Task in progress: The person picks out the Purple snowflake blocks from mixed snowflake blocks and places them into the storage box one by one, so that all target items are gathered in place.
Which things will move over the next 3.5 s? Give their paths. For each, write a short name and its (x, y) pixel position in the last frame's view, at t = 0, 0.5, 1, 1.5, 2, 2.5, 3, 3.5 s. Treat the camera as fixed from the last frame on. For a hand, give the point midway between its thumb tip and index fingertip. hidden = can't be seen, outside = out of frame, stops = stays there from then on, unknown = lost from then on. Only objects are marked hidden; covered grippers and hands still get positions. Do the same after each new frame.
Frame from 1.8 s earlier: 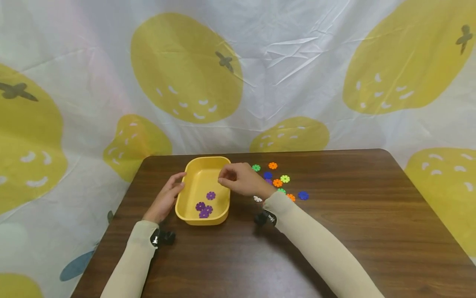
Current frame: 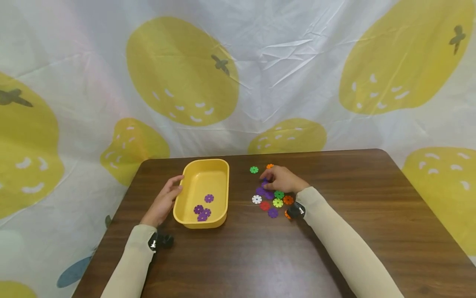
purple snowflake block: (266, 185) (266, 186) (269, 178) (263, 175) (252, 174) (241, 172) (227, 173) (218, 179)
right hand: (263, 181) (265, 185) (265, 182) (261, 176) (253, 173) (242, 169) (230, 170) (221, 175)

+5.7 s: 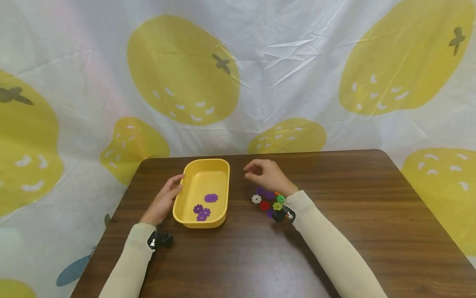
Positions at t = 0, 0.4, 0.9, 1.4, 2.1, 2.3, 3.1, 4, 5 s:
purple snowflake block: (260, 191) (260, 191) (260, 191) (261, 190) (262, 183) (260, 181) (245, 176) (221, 180) (211, 196)
right hand: (247, 173) (258, 177) (260, 187) (262, 188) (262, 181) (260, 179) (245, 173) (223, 177) (214, 193)

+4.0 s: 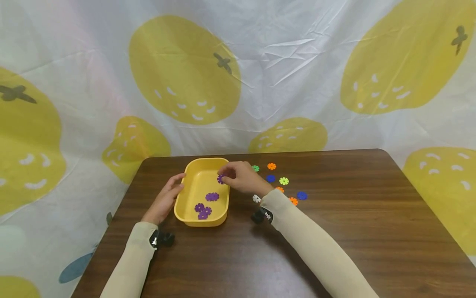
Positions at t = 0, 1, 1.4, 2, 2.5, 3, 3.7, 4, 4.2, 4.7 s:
purple snowflake block: (222, 179) (212, 195) (219, 200) stops
right hand: (224, 176) (215, 192) (215, 192) (225, 180) (248, 177) (266, 179) (271, 192) (274, 193) (274, 191) (268, 183)

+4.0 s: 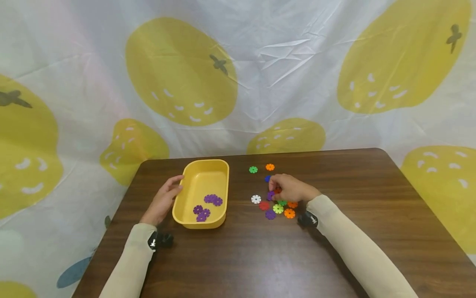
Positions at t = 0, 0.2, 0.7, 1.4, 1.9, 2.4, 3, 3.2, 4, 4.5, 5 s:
purple snowflake block: (271, 195) (271, 195) (267, 187) (258, 177) (242, 175) (228, 178) (216, 185) (213, 187) (206, 206) (214, 215) (214, 215)
right hand: (273, 193) (273, 192) (267, 184) (258, 175) (244, 173) (231, 176) (220, 182) (217, 185) (211, 201) (210, 196) (220, 195)

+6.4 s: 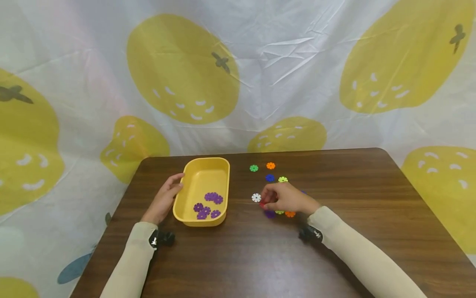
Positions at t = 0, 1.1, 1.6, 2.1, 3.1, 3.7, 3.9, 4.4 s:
purple snowflake block: (269, 214) (270, 213) (267, 207) (260, 198) (239, 185) (225, 180) (220, 181) (210, 186)
right hand: (264, 201) (271, 211) (267, 207) (260, 198) (239, 183) (226, 179) (222, 179) (213, 184)

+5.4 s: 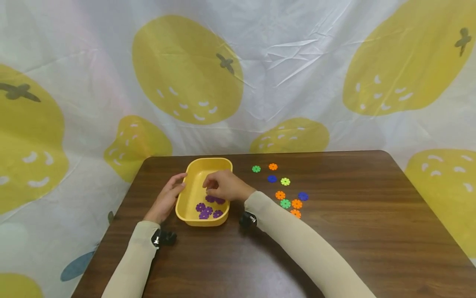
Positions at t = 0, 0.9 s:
right hand: (210, 189) (220, 183)

